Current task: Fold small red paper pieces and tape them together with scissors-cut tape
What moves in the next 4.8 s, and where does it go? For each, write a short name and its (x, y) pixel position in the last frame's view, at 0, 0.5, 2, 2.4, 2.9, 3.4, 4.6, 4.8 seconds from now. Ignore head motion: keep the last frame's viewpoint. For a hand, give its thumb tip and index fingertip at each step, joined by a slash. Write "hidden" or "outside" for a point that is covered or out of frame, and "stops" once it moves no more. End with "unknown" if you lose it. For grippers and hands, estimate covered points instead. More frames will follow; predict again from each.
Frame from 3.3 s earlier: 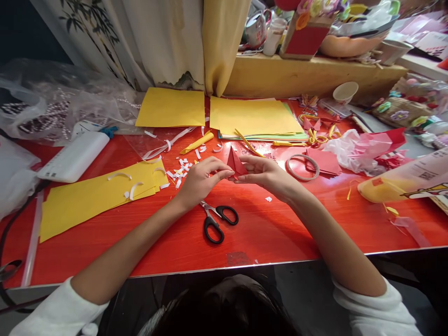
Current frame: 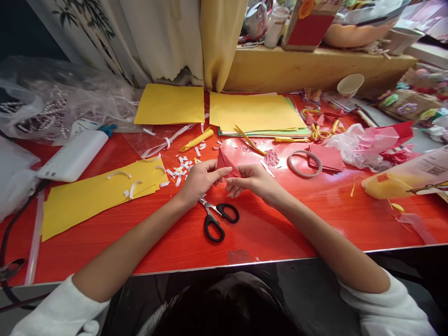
right hand: (223, 180)/(225, 182) (223, 179)/(225, 180) (235, 170)/(234, 175) (233, 167)/(232, 173) (231, 169)/(232, 171) (231, 168)/(235, 158) (227, 173)/(236, 181) (227, 174)/(235, 181)

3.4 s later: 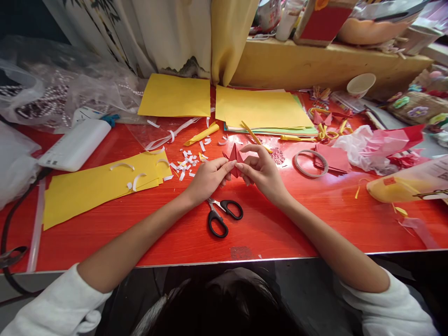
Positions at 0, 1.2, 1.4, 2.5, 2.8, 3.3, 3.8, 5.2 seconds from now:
left hand: (238, 161)/(232, 177) (237, 161)/(227, 175) (238, 160)/(229, 173) (238, 161)/(227, 174) (236, 159)/(225, 174) (237, 158)/(223, 173) (237, 162)/(226, 174) (231, 156)/(228, 172)
right hand: (238, 164)/(242, 154) (234, 169)/(242, 177) (234, 170)/(241, 178) (237, 166)/(237, 178) (235, 167)/(237, 178) (230, 173)/(236, 181) (231, 172)/(237, 181) (234, 165)/(237, 174)

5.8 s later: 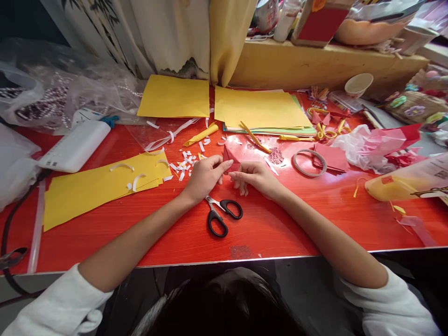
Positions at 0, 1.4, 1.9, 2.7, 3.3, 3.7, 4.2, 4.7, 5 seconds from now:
small folded red paper: (230, 158) (231, 161) (231, 164) (233, 164) stops
left hand: (234, 161)/(224, 175) (226, 156)/(229, 151) (225, 155)/(230, 151) (232, 160)/(228, 157) (234, 165)/(237, 160) (234, 166)/(235, 164) (231, 166)/(236, 164) (236, 160)/(234, 166) (237, 163)/(234, 166)
right hand: (229, 174)/(236, 180) (233, 165)/(238, 171) (232, 165)/(232, 174) (237, 162)/(238, 163) (240, 166)/(240, 160) (242, 167)/(242, 164) (238, 164)/(240, 164) (236, 162)/(238, 162) (235, 163)/(235, 165)

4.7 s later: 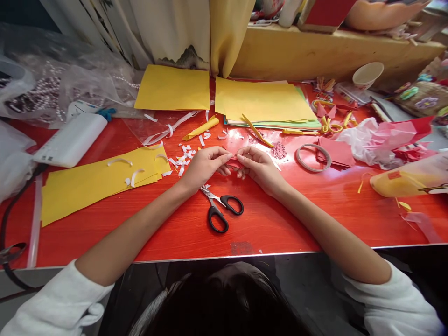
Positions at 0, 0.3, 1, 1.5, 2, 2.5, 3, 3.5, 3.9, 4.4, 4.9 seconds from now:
small folded red paper: (234, 161) (234, 162) (234, 163) (233, 158) (233, 158) (233, 157) (235, 158) (233, 159) (230, 159) (228, 166) (229, 170)
left hand: (237, 155)/(234, 160) (238, 157)/(235, 161) (235, 157)/(235, 162) (235, 155)/(228, 173) (234, 151)/(227, 170) (230, 149)/(221, 167) (232, 153)/(225, 168) (230, 154)/(224, 168) (228, 153)/(222, 166) (226, 151)/(229, 155) (231, 154)/(231, 155)
right hand: (237, 156)/(239, 157) (236, 157)/(236, 159) (235, 157)/(239, 166) (235, 154)/(237, 166) (237, 156)/(242, 166) (237, 151)/(242, 161) (242, 148)/(245, 160) (238, 152)/(244, 163) (238, 152)/(243, 162) (227, 175)/(228, 179) (227, 171)/(228, 183)

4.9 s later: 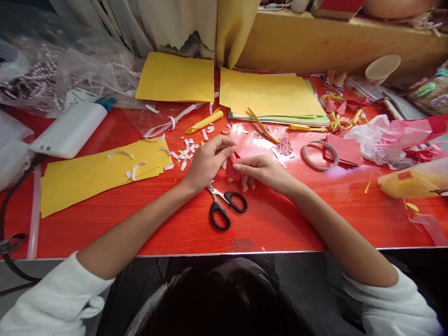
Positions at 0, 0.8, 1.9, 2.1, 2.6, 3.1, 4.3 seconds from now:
small folded red paper: (234, 165) (233, 162) (241, 148) (243, 148) (239, 150) (240, 155) (239, 151)
left hand: (236, 149)/(236, 149) (234, 148)/(234, 148) (241, 157)/(236, 149) (241, 156)/(238, 148) (239, 155)/(240, 146) (239, 154)/(245, 148) (238, 148)/(239, 146)
right hand: (231, 166)/(232, 178) (233, 166)/(233, 177) (242, 151)/(241, 159) (242, 155)/(245, 153) (245, 152)/(246, 149) (248, 155)/(245, 150) (246, 150)/(241, 147)

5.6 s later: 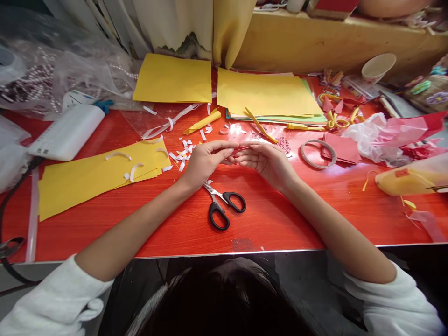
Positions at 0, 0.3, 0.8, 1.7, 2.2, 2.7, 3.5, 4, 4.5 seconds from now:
left hand: (235, 150)/(240, 146) (237, 156)/(238, 152) (238, 155)/(240, 153) (237, 155)/(232, 160) (238, 157)/(233, 161) (239, 159)/(236, 158) (241, 159)/(241, 155) stops
right hand: (250, 145)/(241, 146) (243, 150)/(240, 148) (244, 151)/(238, 145) (242, 152)/(234, 159) (245, 151)/(235, 151) (245, 153)/(238, 153) (247, 151)/(239, 148) (244, 150)/(238, 149) (243, 149)/(240, 151)

